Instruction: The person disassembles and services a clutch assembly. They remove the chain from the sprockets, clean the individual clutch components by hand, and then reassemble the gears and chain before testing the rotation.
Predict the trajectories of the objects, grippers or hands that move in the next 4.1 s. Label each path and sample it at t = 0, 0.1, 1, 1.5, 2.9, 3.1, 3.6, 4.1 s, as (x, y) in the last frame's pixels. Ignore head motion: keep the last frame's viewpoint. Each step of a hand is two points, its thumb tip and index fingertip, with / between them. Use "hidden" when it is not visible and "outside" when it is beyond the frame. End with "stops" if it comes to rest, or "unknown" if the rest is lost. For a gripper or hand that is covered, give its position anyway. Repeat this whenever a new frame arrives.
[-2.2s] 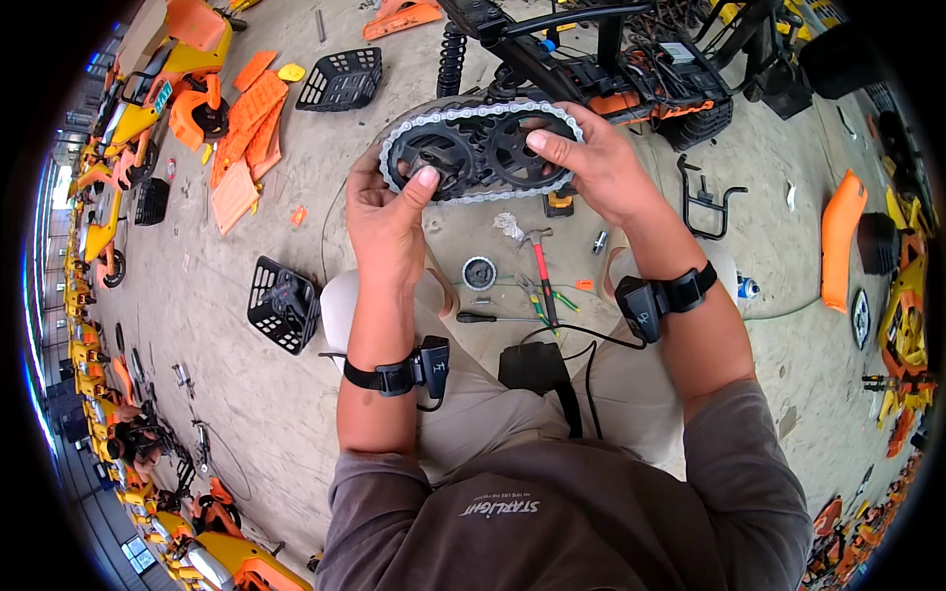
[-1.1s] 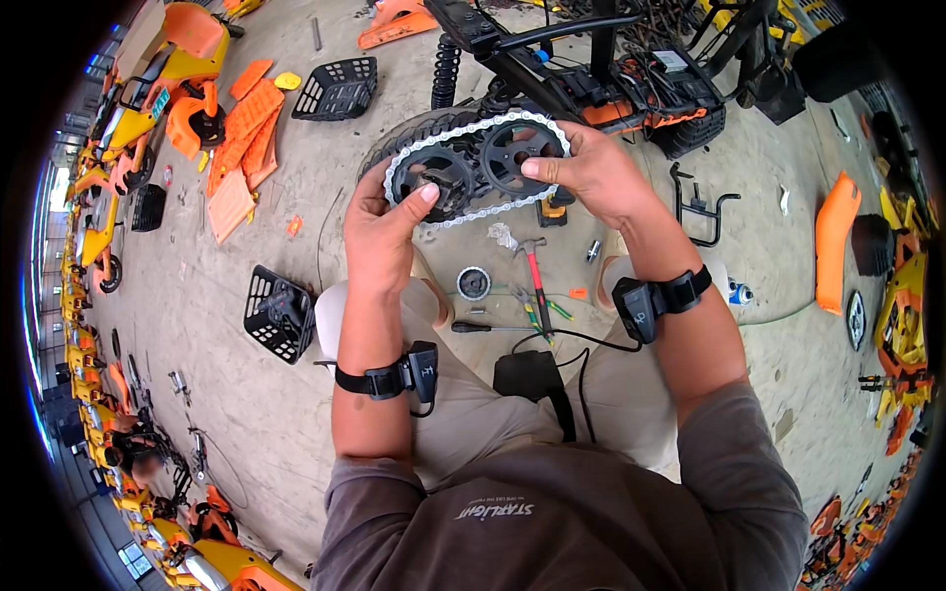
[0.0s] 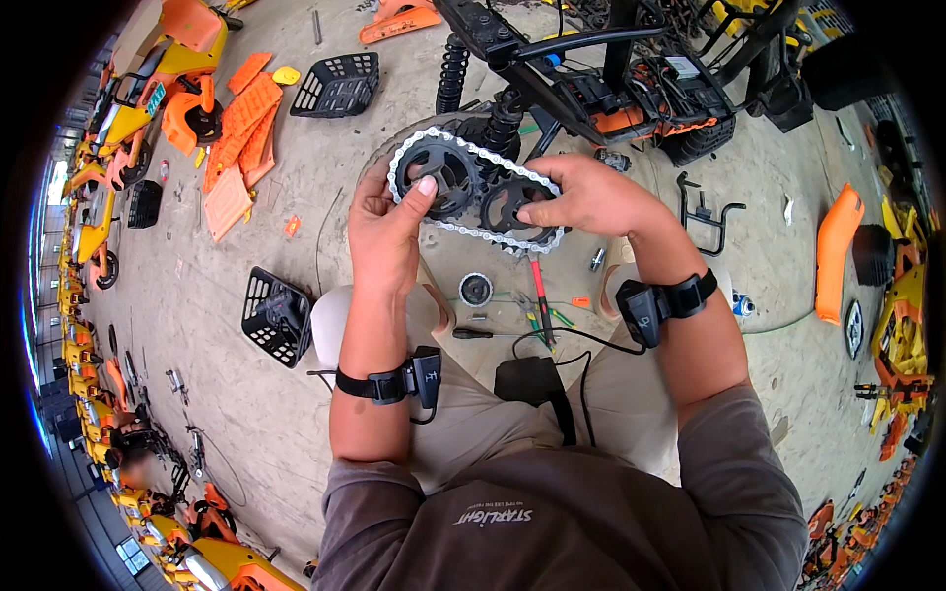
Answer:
silver roller chain loop: (475, 189) (479, 188) (505, 180) (512, 183) (497, 185) (488, 184) (478, 198) (475, 207)
black sprocket with raised hub: (436, 176) (436, 179) (466, 213) (476, 227) (456, 216) (441, 203) (430, 193) (430, 191)
flat dark spoked sprocket: (520, 210) (523, 204) (544, 163) (548, 165) (539, 171) (535, 179) (525, 206) (521, 221)
left hand: (432, 182)/(409, 151) (432, 184)/(411, 152) (475, 228)/(445, 176) (486, 242)/(461, 188) (462, 234)/(439, 182) (444, 218)/(414, 172) (424, 204)/(400, 164) (422, 199)/(397, 166)
right hand: (524, 218)/(519, 197) (525, 211)/(520, 190) (550, 160)/(542, 143) (551, 163)/(545, 144) (542, 169)/(535, 152) (538, 175)/(530, 159) (526, 204)/(519, 187) (523, 225)/(516, 205)

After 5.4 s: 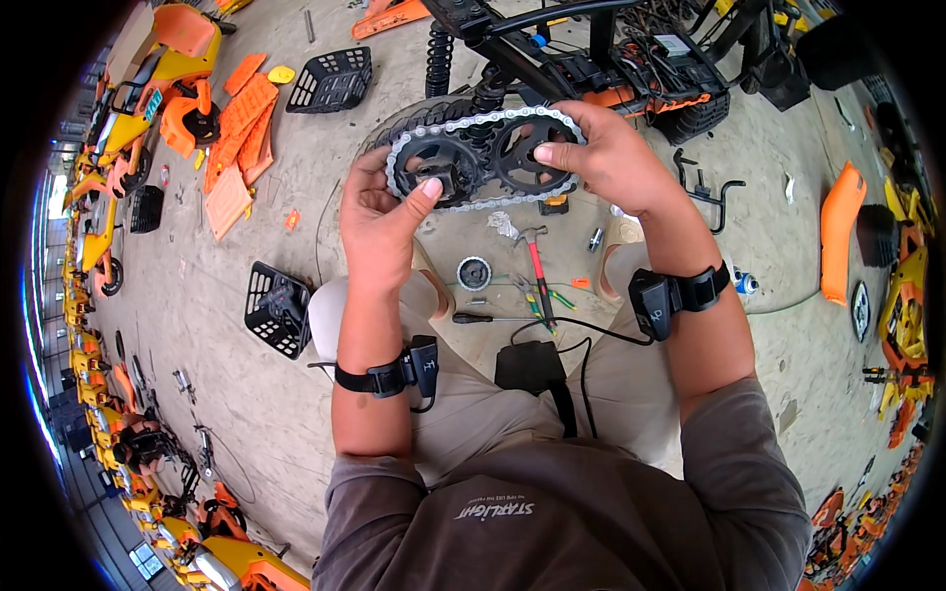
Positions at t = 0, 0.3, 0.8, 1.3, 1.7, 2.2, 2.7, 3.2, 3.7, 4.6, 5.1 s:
silver roller chain loop: (485, 158) (491, 156) (496, 154) (493, 150) (494, 153) (489, 157) (476, 159) (464, 162) (444, 171) (400, 177) (409, 193)
black sprocket with raised hub: (436, 168) (444, 175) (455, 182) (453, 177) (453, 180) (448, 181) (430, 175) (416, 174) (396, 171) (373, 169) (402, 198)
flat dark spoked sprocket: (534, 154) (537, 144) (536, 131) (534, 128) (534, 130) (532, 138) (522, 147) (511, 152) (494, 175) (444, 204) (436, 216)
left hand: (437, 183)/(401, 148) (445, 188)/(410, 149) (456, 195)/(426, 152) (458, 189)/(426, 150) (457, 193)/(430, 149) (450, 190)/(420, 151) (434, 186)/(398, 145) (412, 183)/(367, 143) (394, 178)/(346, 147) (377, 181)/(310, 143) (423, 230)/(340, 156)
right hand: (536, 152)/(529, 130) (540, 142)/(532, 124) (537, 127)/(529, 111) (536, 124)/(531, 107) (537, 126)/(531, 110) (534, 131)/(528, 117) (526, 144)/(518, 129) (518, 153)/(510, 134) (499, 181)/(494, 147) (473, 157)/(437, 174) (467, 140)/(417, 169)

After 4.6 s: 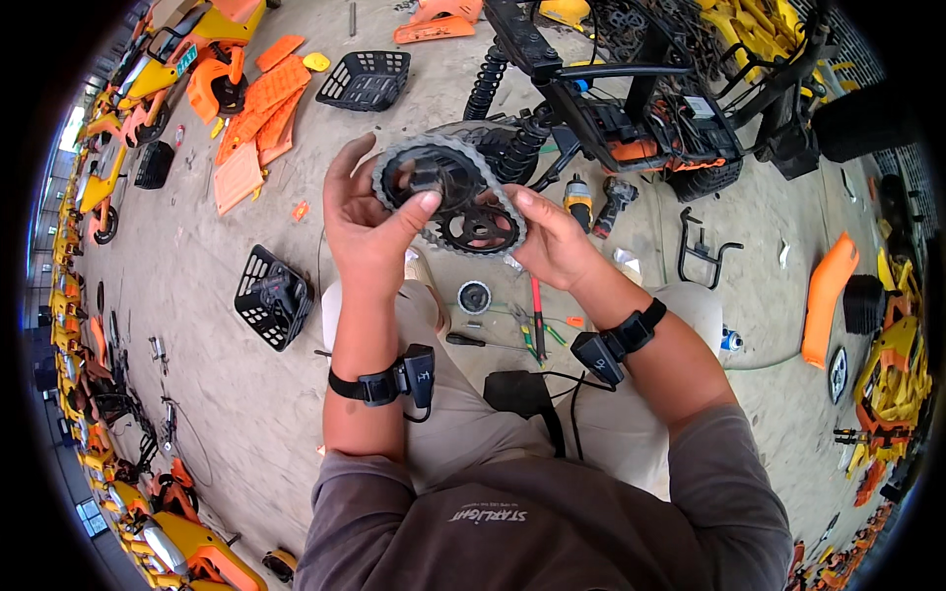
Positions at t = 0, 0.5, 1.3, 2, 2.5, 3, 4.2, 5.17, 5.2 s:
silver roller chain loop: (449, 194) (460, 211) (492, 206) (604, 128) (697, 31) (623, 94) (590, 110) (567, 114) (568, 115)
black sprocket with raised hub: (429, 180) (461, 216) (483, 206) (600, 151) (655, 98) (591, 150) (571, 167) (543, 170) (544, 170)
flat dark spoked sprocket: (482, 228) (474, 237) (501, 209) (599, 103) outside (644, 42) (595, 52) (585, 59) (586, 61)
left hand: (434, 193)/(368, 139) (474, 250)/(410, 161) (498, 222)/(460, 169) (424, 188)/(417, 173) (534, 183)/(574, 168) (521, 174)/(584, 146) (510, 190)/(561, 168) (503, 204)/(533, 180) (502, 205)/(530, 180)
right hand: (519, 188)/(479, 197) (518, 172)/(464, 188) (491, 220)/(502, 208) (624, 111)/(607, 85) outside (677, 36)/outside (629, 41)/outside (619, 44)/(574, 13) (621, 44)/(576, 12)

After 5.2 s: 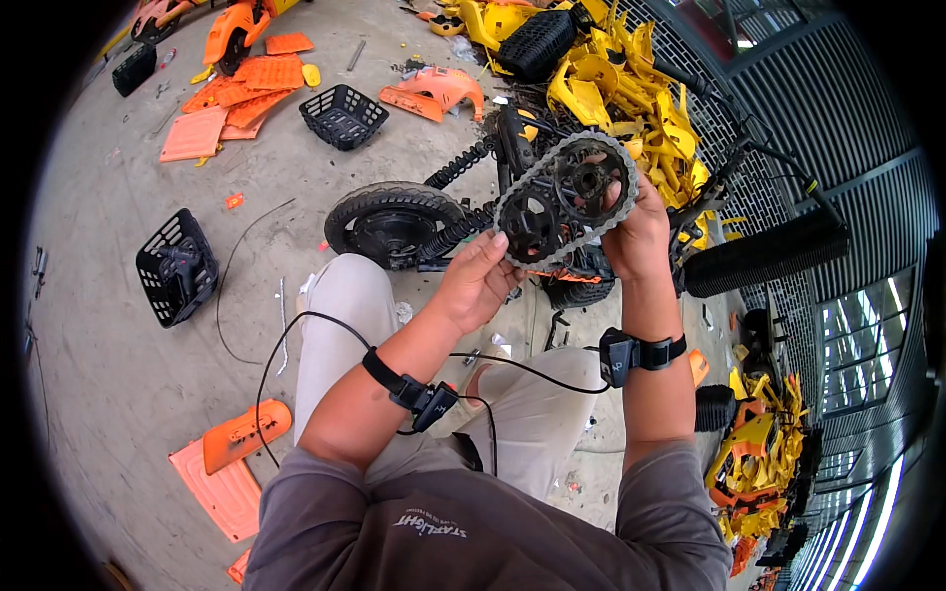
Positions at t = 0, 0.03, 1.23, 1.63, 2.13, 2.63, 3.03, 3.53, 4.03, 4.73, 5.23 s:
silver roller chain loop: (566, 199) (566, 200) (570, 206) (563, 205) (554, 208) (552, 204) (550, 204) (549, 210) (557, 218) (558, 228) (562, 234)
black sprocket with raised hub: (531, 226) (531, 227) (535, 234) (530, 235) (521, 236) (520, 232) (518, 233) (517, 237) (526, 248) (540, 264) (552, 272)
flat dark spoked sprocket: (591, 179) (591, 179) (593, 184) (585, 186) (577, 190) (572, 186) (572, 187) (571, 192) (575, 197) (570, 200) (568, 200)
left hand: (500, 237)/(519, 231) (499, 238)/(517, 230) (512, 254)/(527, 232) (490, 244)/(521, 220) (493, 238)/(513, 224) (495, 232)/(512, 224) (495, 233)/(511, 227) (492, 239)/(506, 231) (499, 247)/(513, 234) (516, 270)/(519, 239) (531, 284)/(539, 254)
right hand: (612, 178)/(594, 157) (613, 178)/(595, 157) (607, 195)/(598, 159) (599, 193)/(588, 159) (589, 196)/(582, 164) (584, 191)/(576, 161) (584, 193)/(576, 162) (586, 200)/(578, 168) (589, 202)/(582, 170) (588, 193)/(573, 176) (580, 189)/(564, 173)

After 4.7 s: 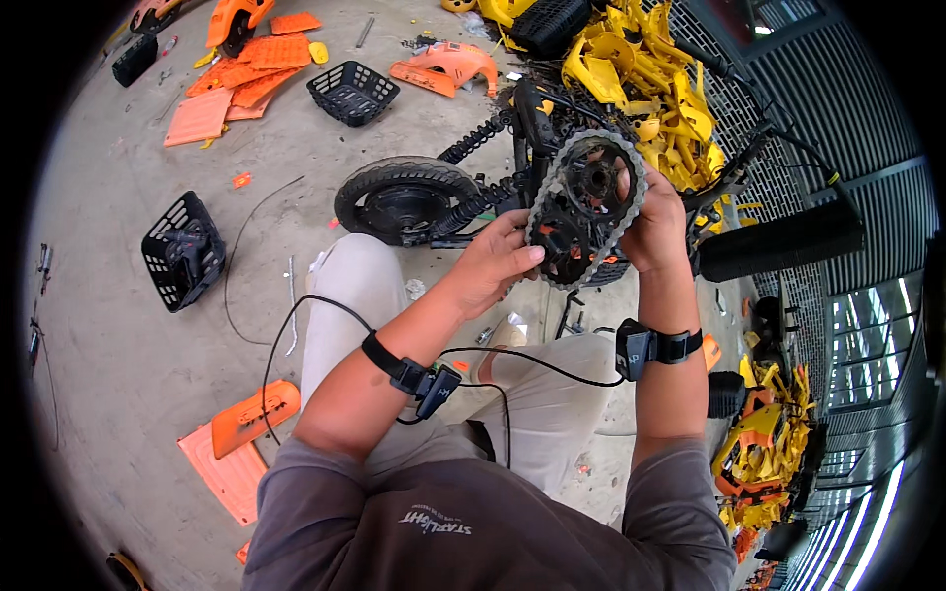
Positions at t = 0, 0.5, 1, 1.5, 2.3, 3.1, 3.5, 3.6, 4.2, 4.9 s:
silver roller chain loop: (585, 207) (590, 213) (578, 198) (581, 201) (533, 234) (506, 238) (497, 248) (496, 248) (508, 241) (514, 227)
black sprocket with raised hub: (565, 244) (577, 253) (548, 230) (544, 229) (501, 220) (481, 206) (475, 212) (473, 213) (477, 221) (482, 231)
flat dark spoked sprocket: (599, 177) (592, 176) (595, 173) (628, 173) (607, 242) (579, 255) (562, 270) (561, 270) (583, 251) (584, 221)
left hand: (540, 249)/(542, 216) (557, 265)/(564, 233) (549, 248)/(556, 217) (535, 243)/(546, 217) (494, 234)/(490, 207) (470, 217)/(469, 206) (472, 227)/(468, 206) (470, 230)/(465, 205) (467, 227)/(464, 203) (480, 221)/(478, 210)
right hand: (618, 170)/(602, 152) (610, 166)/(592, 149) (615, 148)/(591, 150) (634, 168)/(609, 152) (586, 230)/(562, 218) (540, 234)/(518, 223) (517, 251)/(494, 244) (516, 252)/(495, 245) (545, 234)/(525, 227) (563, 219)/(548, 207)

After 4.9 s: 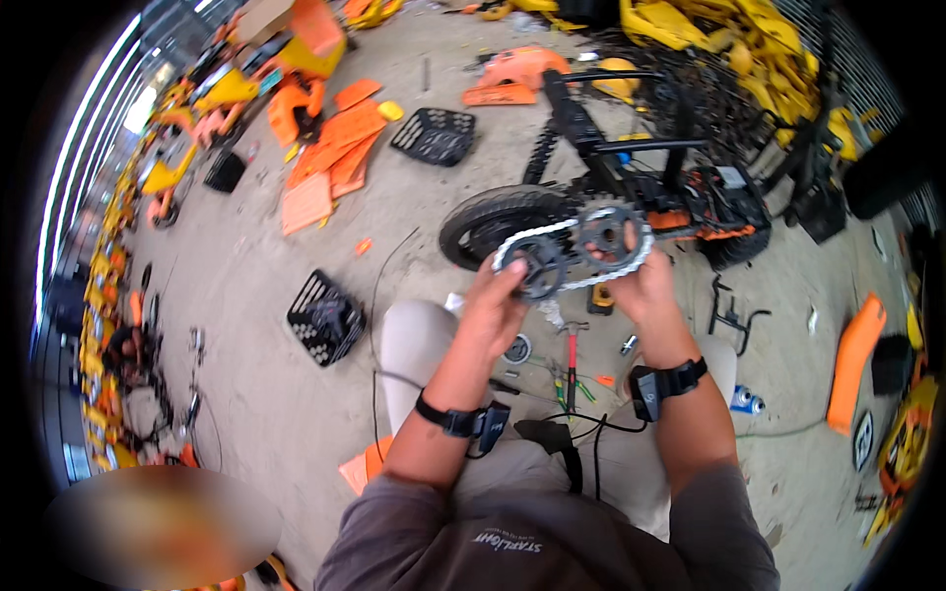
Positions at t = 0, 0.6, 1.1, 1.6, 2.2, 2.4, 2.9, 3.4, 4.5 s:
silver roller chain loop: (572, 251) (559, 250) (592, 238) (576, 281) (550, 275) (549, 269) (545, 278) (555, 273) (610, 257)
black sprocket with raised hub: (534, 267) (517, 254) (564, 234) (539, 287) (524, 283) (516, 289) (517, 288) (522, 280) (553, 321)
flat dark spoked sprocket: (610, 239) (583, 258) (627, 252) (622, 277) (588, 307) (589, 288) (554, 323) (554, 323) hidden
left hand: (523, 260)/(529, 244) (502, 246)/(508, 232) (585, 235)/(570, 224) (530, 268)/(537, 263) (520, 265)/(524, 260) (525, 276)/(518, 269) (526, 276)/(518, 271) (503, 260)/(520, 257) (551, 307)/(547, 309)
right hand: (630, 222)/(612, 213) (634, 225)/(607, 220) (637, 231)/(629, 211) (614, 261)/(622, 243) (595, 291)/(588, 291) (588, 262)/(586, 270) (585, 294)/(592, 289) (579, 268)/(567, 277) (617, 247)/(612, 235)

